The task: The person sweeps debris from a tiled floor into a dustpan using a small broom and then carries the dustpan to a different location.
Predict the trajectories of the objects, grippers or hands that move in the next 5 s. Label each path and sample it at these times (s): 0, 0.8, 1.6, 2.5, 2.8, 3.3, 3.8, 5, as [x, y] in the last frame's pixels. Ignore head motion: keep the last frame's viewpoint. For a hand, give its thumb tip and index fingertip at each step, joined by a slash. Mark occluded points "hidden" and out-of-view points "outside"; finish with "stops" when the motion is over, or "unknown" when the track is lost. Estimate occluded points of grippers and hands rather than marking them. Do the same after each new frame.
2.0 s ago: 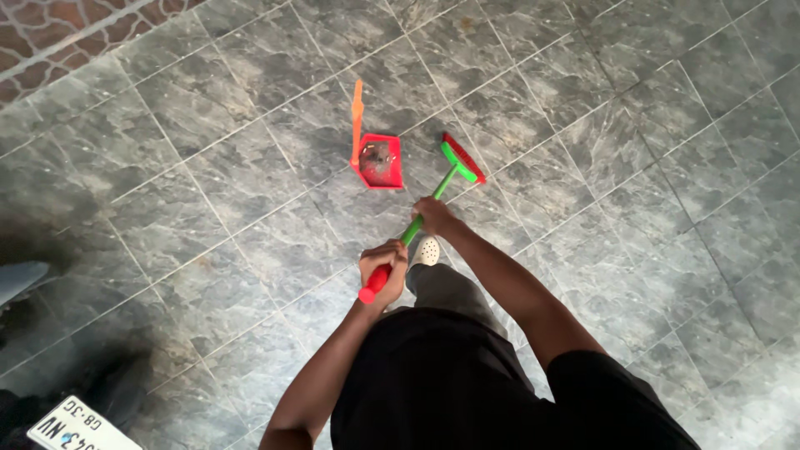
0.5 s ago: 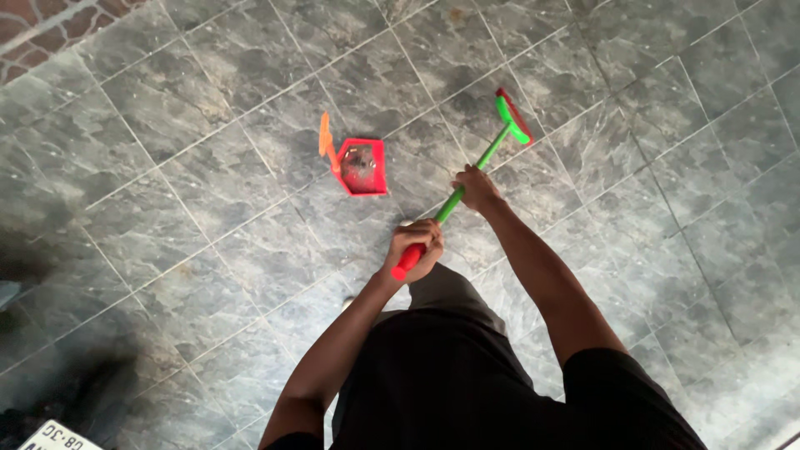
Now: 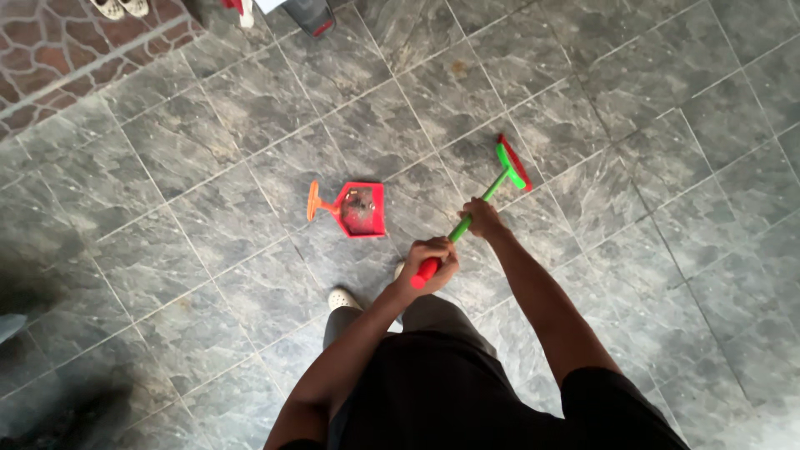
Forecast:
green and red broom: [465, 225] [409, 219] [467, 169] [495, 148] [489, 171] [485, 193] [507, 167] [491, 197]
left hand: [455, 258]/[443, 264] [400, 238]/[390, 247] [463, 221]/[445, 229] [531, 200]/[511, 217] [534, 221]/[513, 243] [533, 238]/[514, 266] [552, 222]/[541, 250] [554, 236]/[537, 262]
right hand: [455, 212]/[464, 214] [401, 217]/[411, 219] [460, 157]/[466, 158] [477, 141]/[483, 135] [466, 166]/[475, 160] [462, 191]/[474, 184] [482, 156]/[495, 151] [471, 198]/[483, 191]

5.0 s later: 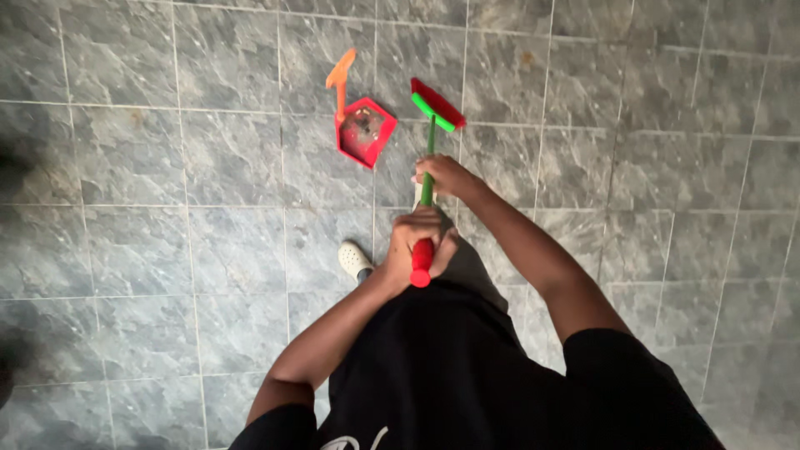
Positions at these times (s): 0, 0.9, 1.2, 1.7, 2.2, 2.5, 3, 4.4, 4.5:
green and red broom: [428, 185] [449, 177] [453, 186] [423, 200] [405, 209] [412, 192] [440, 197] [388, 180] [393, 182]
left hand: [454, 238]/[427, 254] [445, 238]/[425, 246] [450, 242]/[424, 247] [425, 238]/[401, 249] [401, 243]/[379, 252] [405, 234]/[382, 238] [443, 238]/[413, 233] [364, 197]/[327, 194] [371, 196]/[336, 196]
right hand: [416, 184]/[429, 183] [449, 165]/[446, 159] [440, 176]/[447, 174] [412, 190]/[422, 189] [392, 197]/[405, 198] [401, 185]/[414, 188] [431, 187]/[437, 187] [397, 174]/[401, 176] [400, 179]/[404, 183]

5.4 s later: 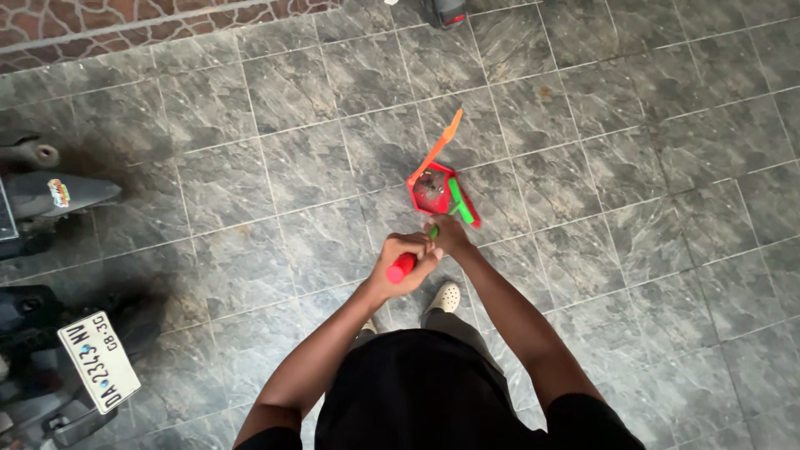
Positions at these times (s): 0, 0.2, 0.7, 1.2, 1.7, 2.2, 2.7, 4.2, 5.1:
green and red broom: [434, 233] [436, 233] [494, 231] [461, 230] [423, 224] [487, 232] [465, 240] [495, 240] [400, 199]
left hand: [438, 251]/[415, 262] [436, 253]/[410, 267] [491, 250]/[470, 253] [454, 246]/[439, 252] [414, 242]/[402, 249] [480, 259]/[468, 253] [456, 262]/[437, 262] [483, 268]/[467, 261] [391, 213]/[376, 217]
right hand: [421, 222]/[430, 226] [424, 228]/[436, 234] [489, 222]/[495, 223] [459, 230]/[461, 225] [412, 217]/[420, 224] [477, 222]/[482, 220] [446, 232]/[457, 231] [482, 230]/[491, 236] [390, 200]/[395, 202]

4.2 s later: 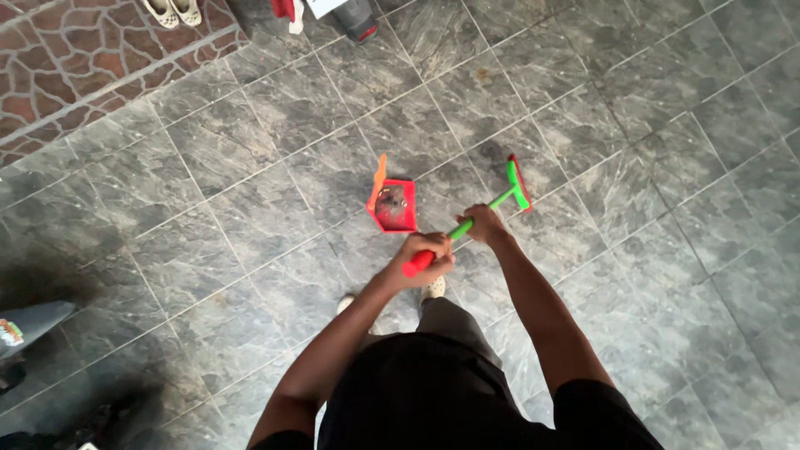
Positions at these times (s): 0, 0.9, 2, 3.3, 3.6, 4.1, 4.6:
green and red broom: [464, 228] [358, 216] [463, 232] [443, 232] [439, 239] [410, 229] [428, 218]
left hand: [451, 262]/[432, 260] [337, 239]/[323, 248] [454, 268]/[454, 265] [415, 239]/[416, 245] [426, 252]/[404, 259] [393, 234]/[375, 244] [427, 234]/[400, 241]
right hand: [455, 218]/[465, 221] [357, 216]/[363, 215] [468, 223]/[467, 218] [452, 233]/[453, 229] [445, 237]/[448, 233] [411, 228]/[416, 224] [414, 217]/[422, 212]

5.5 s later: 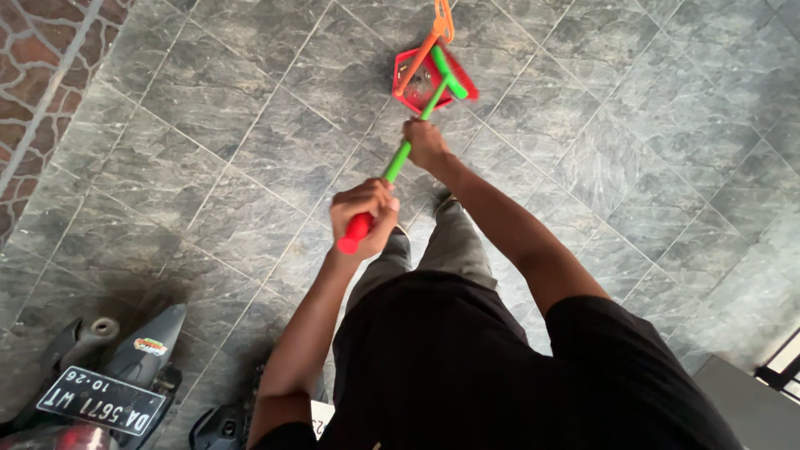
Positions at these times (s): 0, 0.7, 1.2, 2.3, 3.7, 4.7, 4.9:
green and red broom: [402, 153] [429, 140] [366, 160] [468, 119] [487, 134] [391, 129] [442, 138]
left hand: [396, 198]/[374, 220] [413, 187]/[397, 202] [343, 210]/[328, 228] [469, 150]/[455, 160] [482, 171]/[470, 177] [383, 143]/[374, 160] [443, 162]/[427, 174]
right hand: [407, 143]/[410, 137] [434, 129]/[434, 123] [373, 156]/[375, 147] [458, 112]/[466, 106] [481, 123]/[484, 123] [383, 133]/[387, 129] [430, 140]/[435, 135]

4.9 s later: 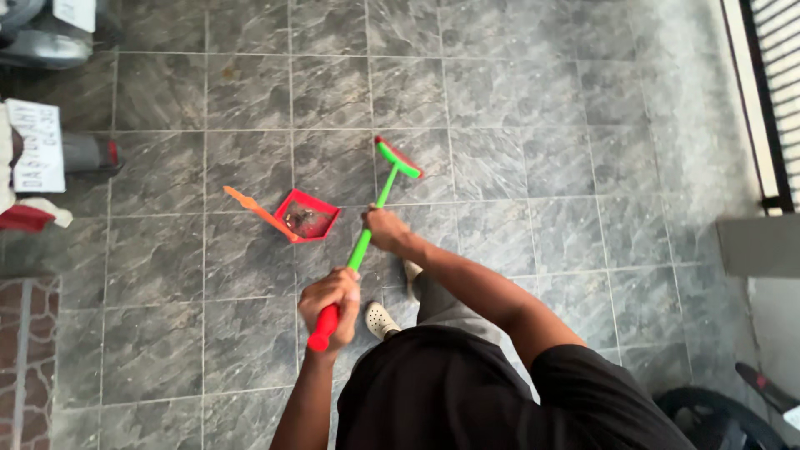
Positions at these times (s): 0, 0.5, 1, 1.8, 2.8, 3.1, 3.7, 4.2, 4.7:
green and red broom: [364, 240] [484, 220] [440, 231] [489, 177] [451, 174] [471, 171] [545, 178] [465, 184] [510, 161]
left hand: [352, 287]/[347, 302] [481, 249]/[467, 259] [439, 263]/[428, 276] [483, 206]/[478, 214] [445, 183]/[435, 197] [470, 192]/[462, 204] [553, 201]/[541, 207] [474, 207]/[471, 216] [520, 185]/[508, 198]
right hand: [367, 233]/[369, 226] [479, 209]/[481, 206] [430, 231]/[432, 226] [477, 182]/[474, 174] [438, 179]/[444, 179] [455, 176]/[462, 178] [527, 176]/[530, 176] [449, 192]/[447, 187] [494, 168]/[494, 164]

